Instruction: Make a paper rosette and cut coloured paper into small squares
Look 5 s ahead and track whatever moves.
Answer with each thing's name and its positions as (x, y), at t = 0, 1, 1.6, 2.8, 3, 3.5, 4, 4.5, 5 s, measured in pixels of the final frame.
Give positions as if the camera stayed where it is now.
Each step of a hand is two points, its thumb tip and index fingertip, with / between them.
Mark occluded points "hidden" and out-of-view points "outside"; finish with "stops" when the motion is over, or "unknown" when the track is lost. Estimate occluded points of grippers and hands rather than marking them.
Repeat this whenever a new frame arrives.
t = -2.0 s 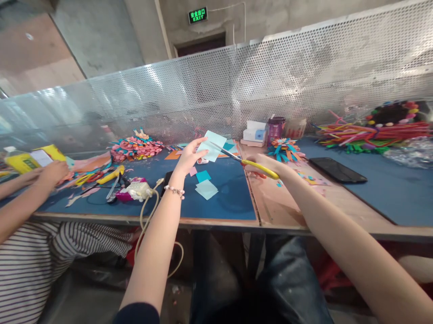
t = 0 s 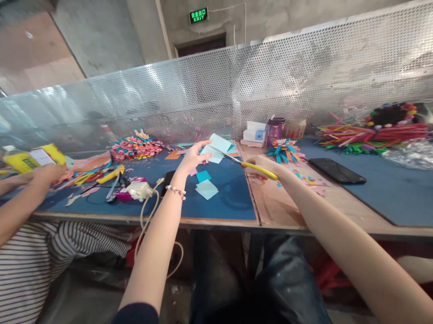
right hand: (248, 172)/(248, 173) (247, 173)/(249, 174) (248, 173)/(250, 175) (248, 173)/(250, 174) (248, 173)/(250, 174) (248, 172)/(251, 174) (246, 173)/(250, 174) (240, 173)/(248, 176) (239, 173)/(249, 177)

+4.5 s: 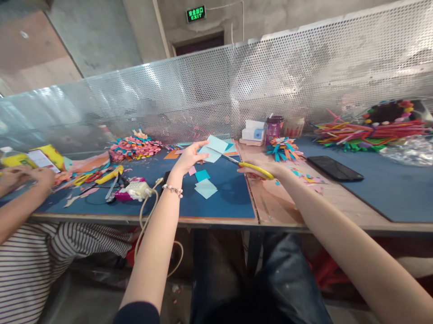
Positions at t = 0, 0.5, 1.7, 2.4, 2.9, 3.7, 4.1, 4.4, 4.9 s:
scissors with yellow and red handles: (244, 165) (244, 165) (243, 165) (243, 166) (246, 170) (250, 177) stops
small light blue paper: (214, 149) (215, 151) (216, 152) (216, 151) (218, 157) (221, 164) (225, 166) stops
light blue paper piece: hidden hidden hidden hidden hidden (236, 150) (228, 160) (227, 165) (228, 166)
left hand: (210, 156)/(210, 142) (212, 158)/(213, 144) (213, 159)/(214, 144) (212, 158)/(212, 144) (212, 160)/(214, 152) (220, 164)/(221, 145) (222, 171)/(222, 141) (223, 173)/(225, 143) (223, 166)/(224, 155)
right hand: (238, 172)/(247, 174) (237, 172)/(248, 176) (237, 169)/(247, 173) (236, 171)/(245, 174) (244, 172)/(255, 175) (241, 153)/(241, 153) (234, 164)/(235, 163) stops

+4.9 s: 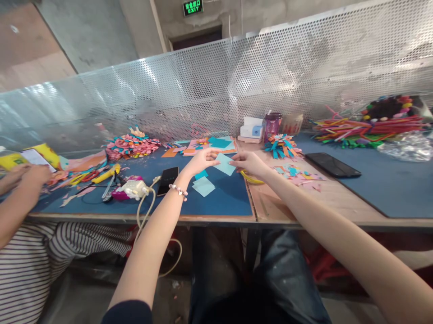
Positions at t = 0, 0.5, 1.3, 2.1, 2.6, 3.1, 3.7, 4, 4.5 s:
small light blue paper: (225, 165) (222, 166) (205, 186) stops
light blue paper piece: (225, 164) (222, 166) (205, 186) hidden hidden hidden hidden hidden hidden
left hand: (221, 164)/(222, 152) (217, 156)/(218, 148) (204, 162)/(206, 164) (208, 165)/(209, 153) (211, 155)/(209, 152) (205, 151)/(207, 147) (204, 150)/(204, 149) (204, 151)/(204, 153) (201, 151)/(200, 146)
right hand: (229, 163)/(231, 162) (223, 163)/(225, 163) (212, 182)/(212, 184) (218, 160)/(217, 162) (221, 151)/(222, 151) (220, 152)/(218, 150) (218, 145)/(219, 147) (220, 141)/(221, 145) (228, 138)/(226, 140)

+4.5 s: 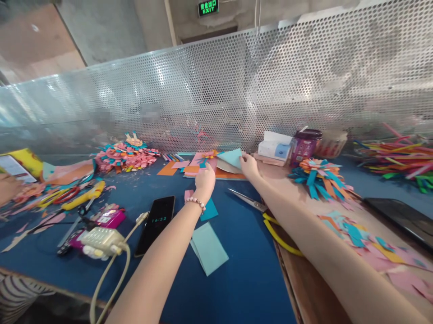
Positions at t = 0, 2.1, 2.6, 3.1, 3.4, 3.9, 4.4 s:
larger light blue paper sheet: (231, 158) (239, 160) (234, 171) (234, 171) (234, 171) (239, 172) (244, 172)
peach paper sheet: hidden hidden (231, 159) (221, 155) (216, 155) stops
left hand: (206, 173)/(206, 166) (213, 173)/(214, 171) (217, 157)/(219, 161) (211, 161)/(213, 162) (210, 164)/(210, 164) stops
right hand: (242, 158)/(239, 159) (239, 172)/(235, 168) (232, 150)/(228, 153) (236, 147)/(234, 166) (247, 175)/(247, 176) unknown

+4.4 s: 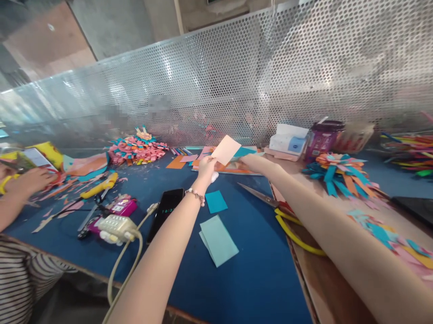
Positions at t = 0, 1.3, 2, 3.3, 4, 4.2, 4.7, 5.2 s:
peach paper sheet: (226, 150) (249, 145) (233, 166) (240, 186) stops
left hand: (219, 159)/(219, 158) (225, 144)/(235, 147) (232, 157)/(241, 157) (239, 186)/(239, 177) (239, 188)/(238, 182) stops
right hand: (240, 167)/(239, 165) (259, 135)/(256, 126) (234, 173)/(234, 172) (242, 192)/(244, 182) (245, 193)/(242, 186) stops

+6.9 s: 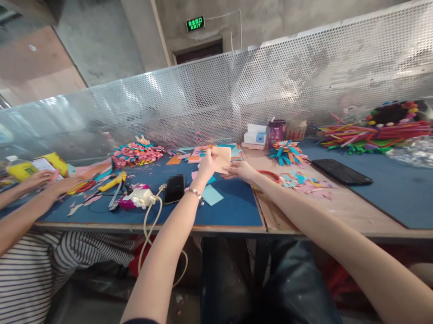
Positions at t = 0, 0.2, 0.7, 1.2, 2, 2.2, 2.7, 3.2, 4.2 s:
peach paper sheet: (221, 159) (221, 160) (220, 158) (224, 163) (225, 163) (225, 164) stops
left hand: (216, 156)/(216, 156) (215, 155)/(215, 156) (215, 154)/(215, 155) (218, 158)/(218, 158) (220, 157)/(221, 158) (220, 159)/(220, 161) stops
right hand: (223, 168)/(225, 170) (222, 171)/(225, 171) (221, 173)/(226, 172) (224, 168)/(225, 170) (229, 160)/(229, 164) (230, 160)/(231, 163) (232, 160)/(233, 162) (233, 160)/(234, 161) (237, 156)/(238, 161)

